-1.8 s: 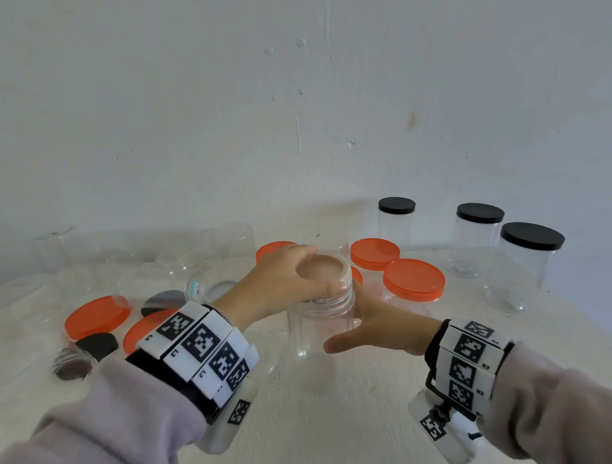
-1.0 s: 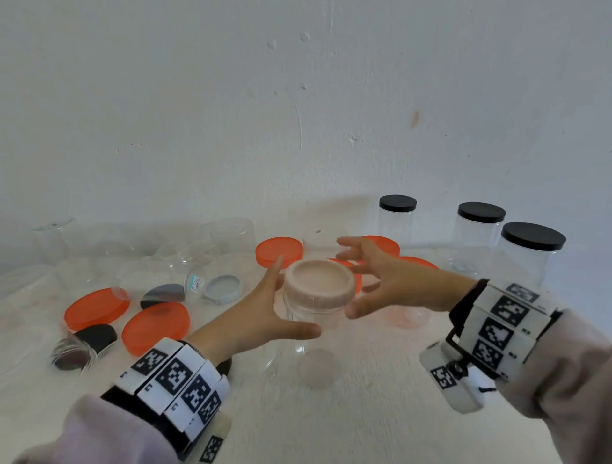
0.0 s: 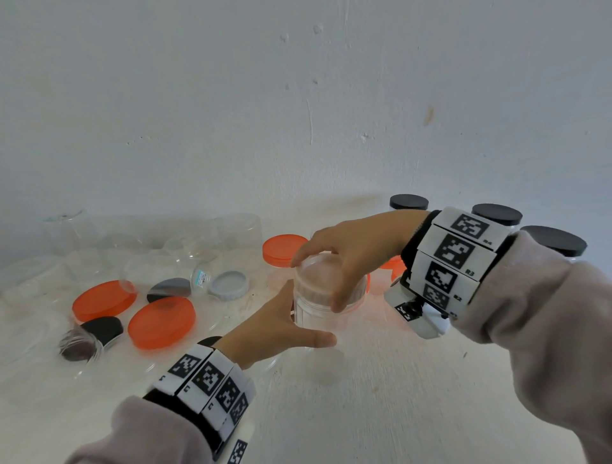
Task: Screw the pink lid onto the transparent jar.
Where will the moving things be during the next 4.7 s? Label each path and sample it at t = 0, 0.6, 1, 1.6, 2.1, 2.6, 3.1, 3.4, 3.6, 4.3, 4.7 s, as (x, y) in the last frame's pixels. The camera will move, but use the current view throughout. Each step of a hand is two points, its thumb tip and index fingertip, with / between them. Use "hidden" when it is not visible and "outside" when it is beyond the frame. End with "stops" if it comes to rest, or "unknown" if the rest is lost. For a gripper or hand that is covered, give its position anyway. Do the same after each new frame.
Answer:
pink lid: (329, 277) (327, 280) (329, 283) (330, 284) (329, 283) (329, 282) (329, 284) (326, 282) (326, 282) (321, 284) (301, 168)
slim transparent jar with label: (326, 335) (325, 337) (325, 338) (326, 338) (326, 339) (326, 338) (326, 338) (325, 338) (325, 338) (312, 341) (289, 190)
transparent lid: hidden hidden hidden hidden hidden hidden hidden hidden hidden (269, 334) (263, 347)
left hand: (339, 338)/(323, 271) (338, 336)/(324, 269) (335, 336)/(323, 274) (334, 338)/(323, 276) (335, 338)/(324, 274) (338, 336)/(323, 273) (338, 337)/(320, 273) (339, 335)/(322, 271) (341, 335)/(322, 276) (277, 357)/(273, 317) (262, 378)/(271, 314)
right hand: (323, 308)/(285, 265) (348, 310)/(282, 285) (304, 314)/(294, 272) (295, 302)/(299, 269) (303, 303)/(299, 268) (312, 310)/(291, 266) (317, 312)/(289, 261) (305, 308)/(290, 258) (304, 301)/(297, 261) (308, 323)/(276, 255) (291, 200)/(282, 149)

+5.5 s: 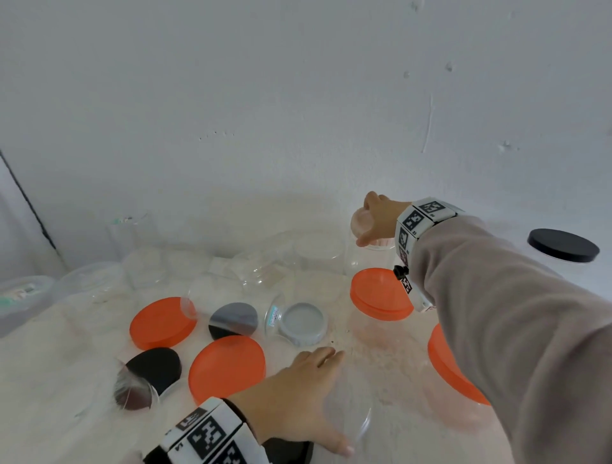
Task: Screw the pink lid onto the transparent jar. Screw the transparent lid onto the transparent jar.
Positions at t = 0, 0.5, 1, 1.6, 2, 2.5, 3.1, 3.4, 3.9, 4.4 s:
pink lid: (364, 223) (370, 216) (376, 217) stops
transparent lid: (344, 409) (355, 383) (368, 393) (376, 365) (371, 358) (345, 369) (380, 388) (402, 381) (462, 434) (444, 415)
transparent jar: hidden hidden (432, 274) (464, 274) (473, 292) (444, 434) (417, 446) (430, 450) outside outside
left hand: (353, 449)/(349, 344) (372, 430)/(356, 328) (391, 441)/(362, 335) (419, 411)/(368, 322) (408, 363)/(348, 297) (379, 362)/(342, 323) (425, 393)/(353, 316) (454, 420)/(371, 321) outside/(461, 402) outside/(421, 347)
right hand: (356, 243)/(367, 208) (374, 245)/(382, 202) (410, 303)/(421, 250) (465, 300)/(475, 232) (490, 321)/(510, 276) outside/(468, 443) outside/(435, 424) outside/(438, 403) outside/(433, 393) outside/(424, 393)

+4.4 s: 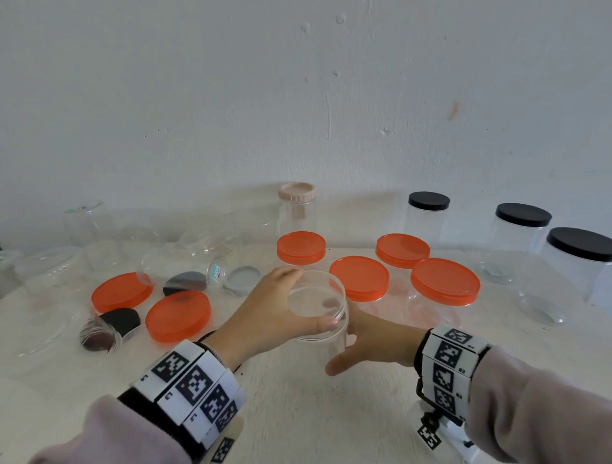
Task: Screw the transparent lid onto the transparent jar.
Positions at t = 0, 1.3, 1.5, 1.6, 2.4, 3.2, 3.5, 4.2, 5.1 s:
transparent lid: (316, 297) (308, 312) stops
transparent jar: (318, 342) (309, 355) stops
left hand: (338, 320)/(308, 264) (318, 355)/(297, 290) (317, 356)/(298, 292) (317, 357)/(299, 294) (316, 357)/(297, 294) (316, 356)/(298, 294) (315, 356)/(294, 293) stops
right hand: (323, 371)/(315, 297) (313, 343)/(275, 287) (298, 343)/(278, 285) (289, 341)/(286, 286) (294, 345)/(273, 279) (281, 335)/(279, 285) (296, 342)/(273, 282) (298, 348)/(274, 286) (287, 342)/(279, 284)

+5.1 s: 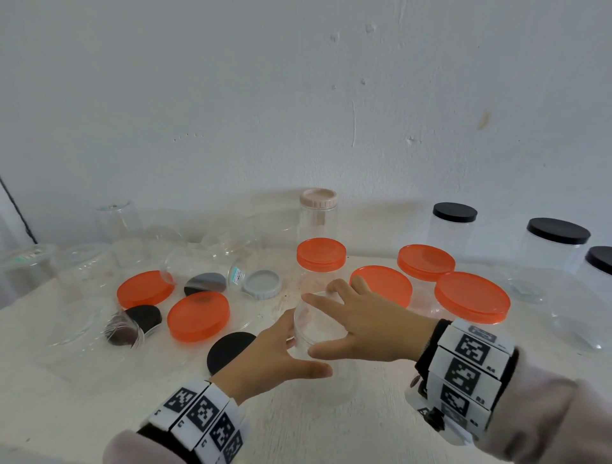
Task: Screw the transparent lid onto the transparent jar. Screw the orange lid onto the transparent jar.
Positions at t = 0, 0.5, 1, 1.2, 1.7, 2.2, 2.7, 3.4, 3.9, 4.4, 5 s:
transparent lid: (328, 320) (328, 320) (328, 319) (327, 320) (324, 317) (306, 305) (302, 280) (286, 279) stops
transparent jar: (328, 365) (328, 367) (328, 363) (328, 363) (325, 364) (310, 349) (303, 322) (293, 317) stops
orange lid: (199, 316) (199, 316) (199, 316) (201, 310) (198, 310) (206, 302) (175, 293) (22, 250) outside (20, 249) (44, 260)
wide transparent jar: (97, 345) (97, 345) (97, 345) (97, 345) (97, 345) (97, 345) (97, 345) (97, 345) (94, 344) (152, 321) (204, 320)
left hand: (337, 370)/(313, 299) (335, 369)/(319, 307) (241, 320)/(226, 291) (228, 325)/(200, 298) (222, 324)/(196, 301) (232, 319)/(205, 287) (218, 317)/(200, 272) (90, 265)/(82, 231) (55, 255)/(65, 226) (90, 249)/(101, 226) (106, 265)/(136, 236)
right hand: (307, 350)/(300, 290) (309, 352)/(301, 292) (309, 351)/(302, 291) (309, 352)/(301, 291) (312, 353)/(301, 293) (287, 332)/(289, 282) (274, 303)/(287, 264) (90, 368)/(106, 293) (53, 376)/(80, 279) (122, 361)/(149, 271) (156, 354)/(210, 285)

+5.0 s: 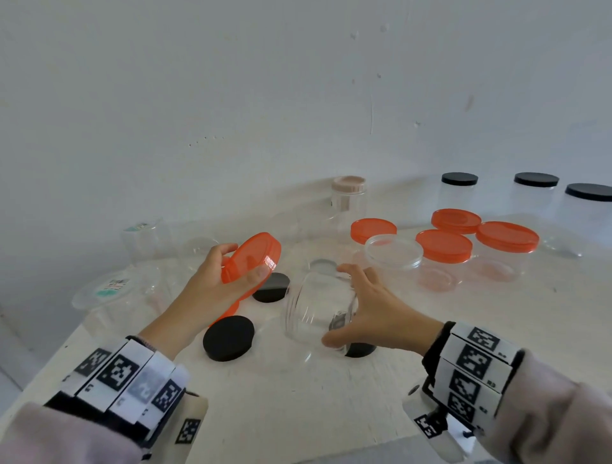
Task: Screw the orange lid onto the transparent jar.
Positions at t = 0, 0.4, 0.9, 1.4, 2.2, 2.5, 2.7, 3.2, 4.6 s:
orange lid: (251, 259) (257, 269) (285, 283) (310, 297) (303, 302) (306, 305) (306, 306) (307, 302) (312, 303)
wide transparent jar: (321, 307) (308, 315) (311, 329) (308, 337) (303, 342) (307, 343) (308, 344) (309, 343) (313, 342)
left hand: (263, 264)/(241, 239) (269, 269)/(246, 244) (303, 296)/(276, 260) (325, 326)/(297, 264) (308, 353)/(298, 289) (308, 350)/(300, 288) (311, 348)/(297, 286) (313, 344)/(296, 286) (319, 342)/(295, 285)
right hand: (322, 340)/(332, 270) (307, 340)/(333, 305) (315, 368)/(327, 307) (315, 358)/(320, 300) (300, 332)/(288, 268) (295, 333)/(277, 276) (300, 334)/(273, 280) (291, 329)/(279, 279) (292, 329)/(270, 281)

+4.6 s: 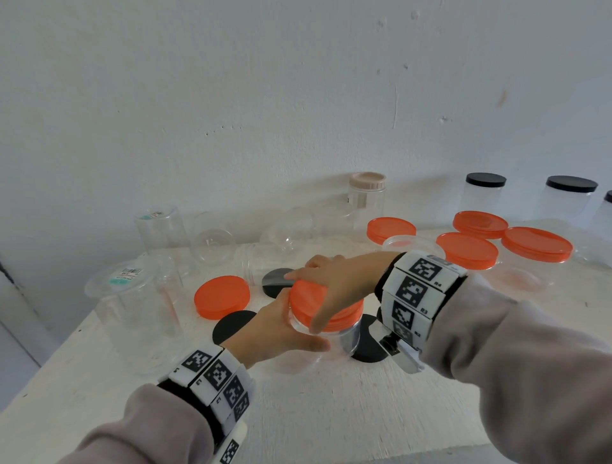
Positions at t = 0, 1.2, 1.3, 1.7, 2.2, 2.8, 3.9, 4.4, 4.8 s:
right hand: (305, 330)/(283, 278) (311, 326)/(284, 283) (302, 324)/(286, 282) (311, 326)/(289, 281) (318, 331)/(297, 277) (320, 328)/(294, 279) (315, 330)/(300, 275) stops

